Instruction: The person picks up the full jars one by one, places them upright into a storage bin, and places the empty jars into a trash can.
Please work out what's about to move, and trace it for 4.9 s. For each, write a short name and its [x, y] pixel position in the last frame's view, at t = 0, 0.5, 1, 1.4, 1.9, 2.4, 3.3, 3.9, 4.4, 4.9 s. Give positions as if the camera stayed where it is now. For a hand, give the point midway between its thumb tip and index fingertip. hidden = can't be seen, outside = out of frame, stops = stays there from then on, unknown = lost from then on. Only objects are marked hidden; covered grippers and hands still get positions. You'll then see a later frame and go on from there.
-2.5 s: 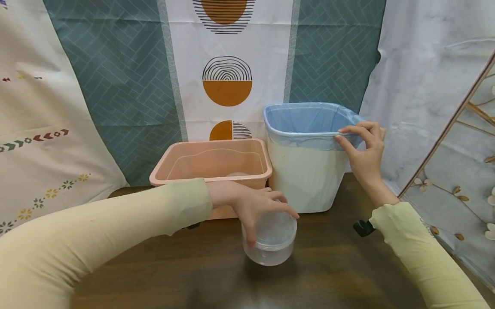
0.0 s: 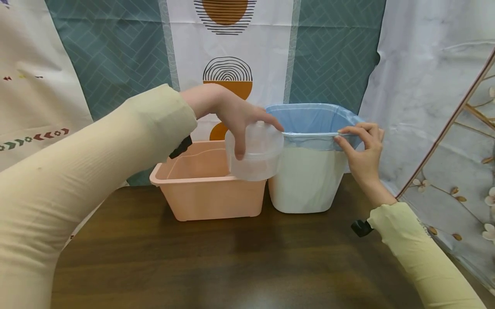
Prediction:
clear round plastic jar: [254, 152] [254, 134] [255, 114] [262, 106] [283, 100] [298, 98] [293, 115] [295, 118] stops
left hand: [261, 144] [259, 126] [261, 106] [270, 95] [289, 91] [303, 90] [301, 112] [303, 113] unknown

